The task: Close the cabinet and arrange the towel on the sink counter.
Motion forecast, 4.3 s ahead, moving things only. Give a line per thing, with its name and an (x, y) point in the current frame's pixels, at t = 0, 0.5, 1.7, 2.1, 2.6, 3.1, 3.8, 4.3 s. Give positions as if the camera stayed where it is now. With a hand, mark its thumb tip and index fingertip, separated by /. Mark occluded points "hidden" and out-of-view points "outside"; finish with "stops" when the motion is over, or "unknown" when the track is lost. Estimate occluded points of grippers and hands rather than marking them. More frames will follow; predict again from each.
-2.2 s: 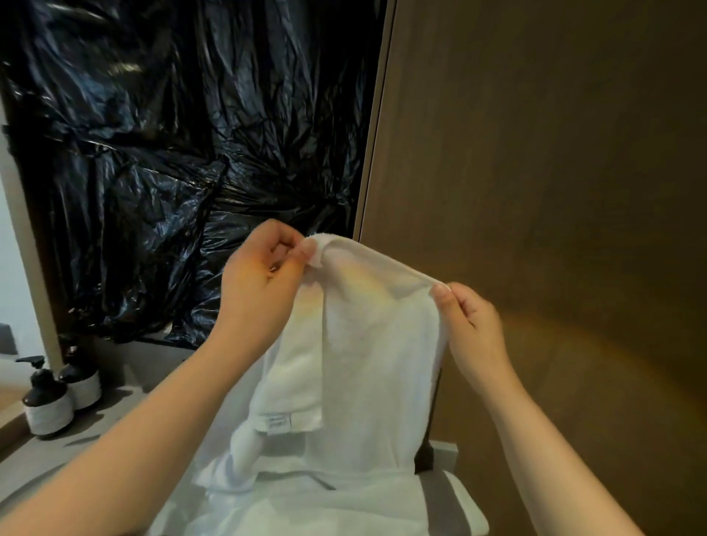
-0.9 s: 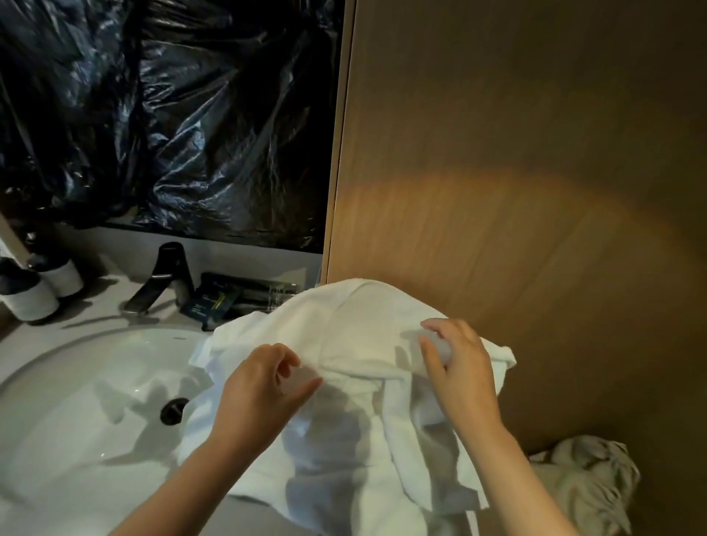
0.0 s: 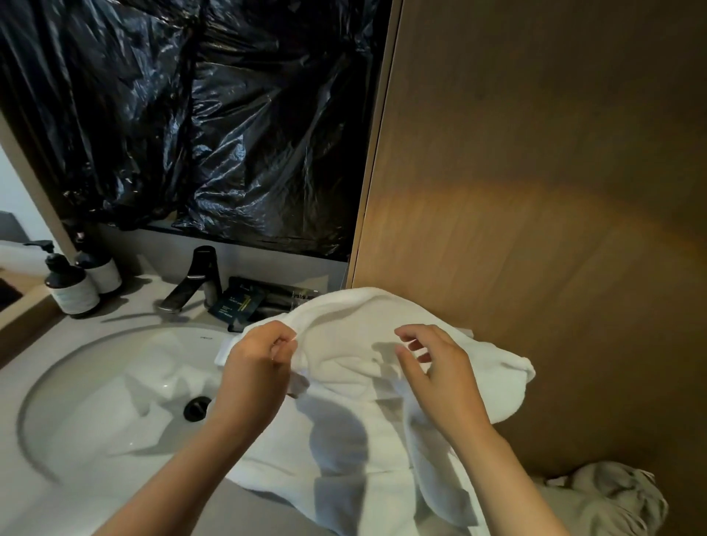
white hand towel: (376, 370) (349, 374) (356, 322) (367, 320) (391, 330) (392, 323) (393, 327) (413, 329)
left hand: (282, 343)/(291, 354) (263, 330)/(268, 341) (269, 173)/(283, 176) (273, 189)/(283, 187) (393, 225)/(398, 189) (389, 188)/(377, 200) (323, 182)/(314, 193) (413, 234)/(421, 202)
right hand: (399, 343)/(394, 331) (345, 312)/(341, 310) (440, 250)/(462, 273) (477, 229)/(472, 244) (434, 217)/(425, 232) (465, 242)/(470, 272) (479, 253)/(511, 282) (471, 246)/(463, 265)

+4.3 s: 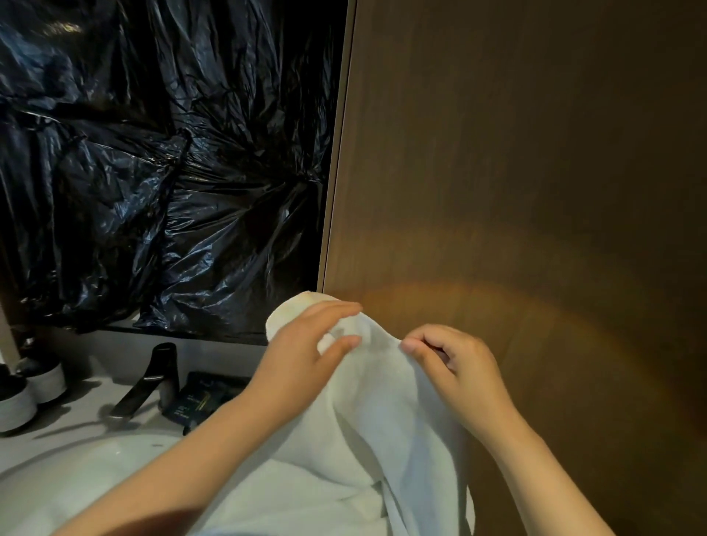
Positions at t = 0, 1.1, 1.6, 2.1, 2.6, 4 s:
white hand towel: (365, 420) (366, 413) (372, 431) (386, 442) (408, 430) (358, 475)
left hand: (357, 333)/(362, 304) (338, 293)/(327, 302) (350, 334)/(345, 308) (381, 343)/(381, 355) (401, 301)/(398, 313) (301, 419)/(313, 437)
right hand: (405, 341)/(400, 357) (451, 338)/(456, 357) (441, 357)/(450, 379) (445, 359)/(451, 376) (483, 323)/(475, 325) (409, 440)/(401, 446)

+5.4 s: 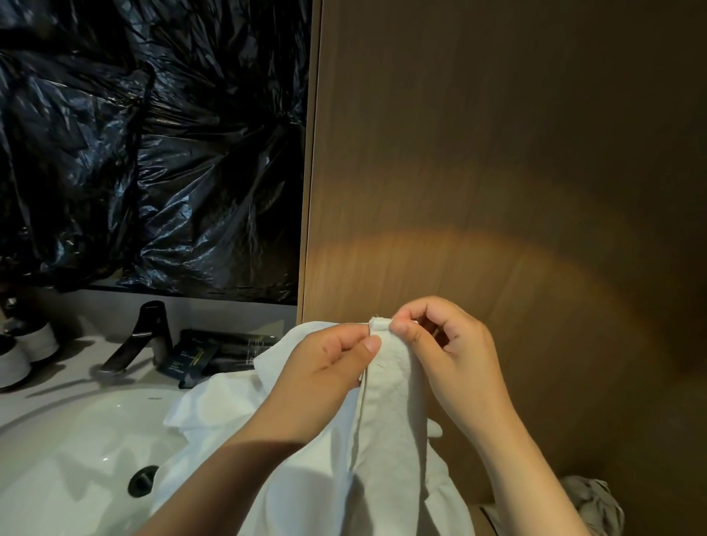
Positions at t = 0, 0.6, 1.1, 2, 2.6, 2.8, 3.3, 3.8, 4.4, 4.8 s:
white hand towel: (370, 431) (328, 368) (343, 310) (323, 371) (341, 371) (343, 367) (339, 375) (331, 382) (384, 273) (369, 288)
left hand: (373, 335)/(392, 347) (325, 217)/(338, 241) (329, 130)/(337, 162) (283, 203)/(298, 218) (285, 205)/(300, 217) (282, 201)/(294, 210) (261, 208)/(274, 213) (251, 223)/(258, 227) (246, 132)/(256, 155) (239, 120)/(252, 139)
right hand: (393, 318)/(389, 328) (399, 267)/(390, 281) (397, 188)/(382, 209) (371, 288)/(364, 318) (413, 301)/(409, 315) (417, 290)/(418, 295) (429, 306)/(422, 316) (449, 346)/(470, 368) (555, 143)/(568, 205) (539, 156)/(549, 209)

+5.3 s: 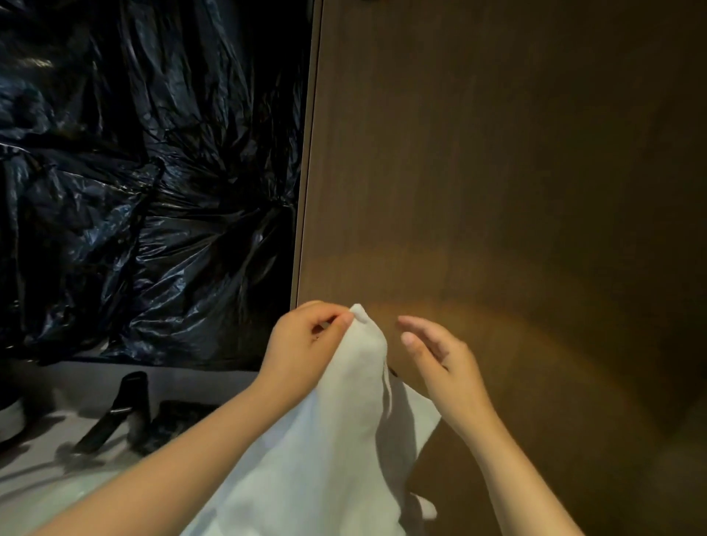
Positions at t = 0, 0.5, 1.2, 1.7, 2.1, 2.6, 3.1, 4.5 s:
white hand towel: (337, 442) (342, 449) (352, 448) (383, 430) (409, 398) (406, 375) (387, 385) (358, 448)
left hand: (346, 315)/(356, 317) (366, 343)/(368, 333) (364, 366)/(360, 370) (341, 372)/(335, 392) (313, 346)/(302, 364) (297, 279)/(274, 310) (308, 270)/(295, 286) (383, 351)/(363, 360)
right hand: (404, 334)/(396, 316) (391, 337)/(379, 347) (415, 310)/(405, 319) (463, 268)/(452, 281) (510, 229)/(501, 237) (539, 233)/(529, 235) (534, 263)/(526, 275) (405, 383)/(395, 399)

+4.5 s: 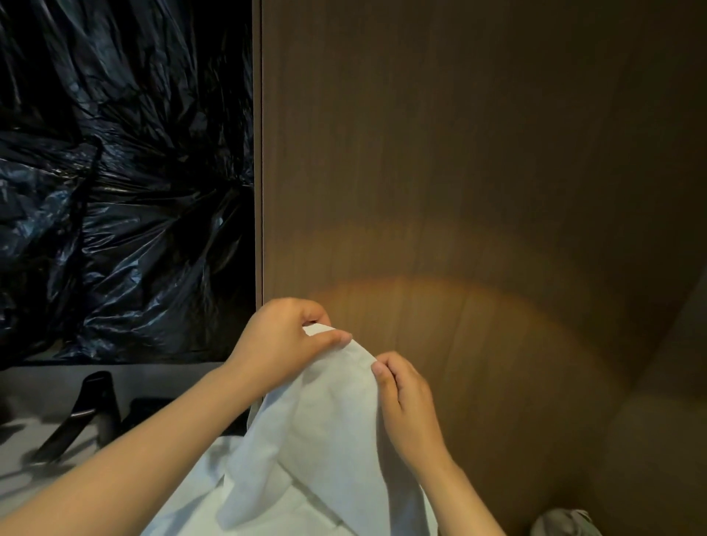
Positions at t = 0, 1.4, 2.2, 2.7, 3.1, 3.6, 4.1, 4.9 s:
white hand towel: (331, 431) (347, 464) (378, 430) (389, 375) (390, 358) (356, 317) (345, 326) (330, 400)
left hand: (352, 331)/(332, 341) (344, 360)/(346, 359) (340, 391)/(340, 395) (296, 358)/(293, 371) (240, 313)/(245, 317) (218, 194)/(214, 200) (211, 184)/(206, 191) (232, 276)/(223, 282)
right hand: (378, 362)/(368, 379) (376, 352)/(370, 362) (408, 277)/(398, 267) (452, 193)/(441, 187) (494, 176)/(486, 168) (511, 186)/(511, 180) (519, 191)/(517, 185) (468, 302)/(468, 302)

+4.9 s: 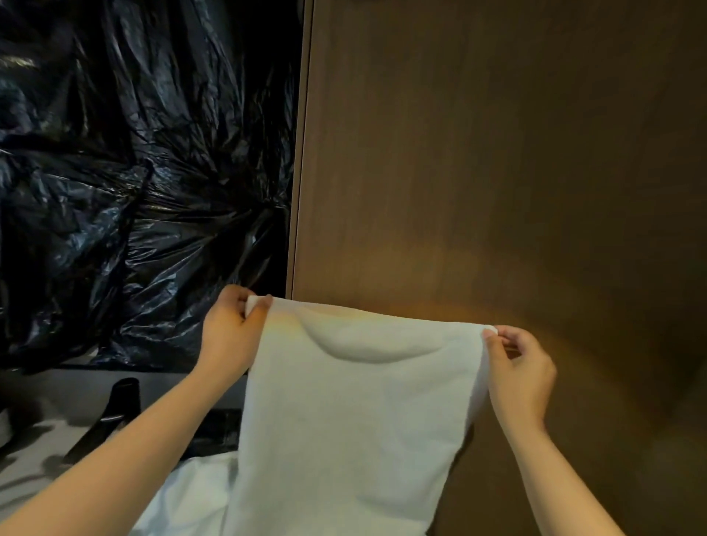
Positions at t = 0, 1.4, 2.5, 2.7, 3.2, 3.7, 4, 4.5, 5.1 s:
white hand towel: (353, 420) (342, 478) (349, 481) (336, 481) (328, 491) (337, 523) (345, 508) (384, 403) (386, 379)
left hand: (265, 294)/(256, 298) (316, 431)/(322, 422) (321, 465)/(320, 432) (295, 463)/(296, 432) (280, 476)/(285, 441) (270, 460)/(276, 429) (272, 432)/(283, 401) (304, 290)/(312, 261) (313, 252)/(316, 225)
right hand: (492, 329)/(492, 329) (347, 438)/(336, 407) (347, 461)/(351, 456) (368, 495)/(362, 501) (359, 498)/(353, 505) (394, 504)/(404, 522) (412, 472)/(417, 473) (464, 304)/(460, 304) (473, 277)/(483, 273)

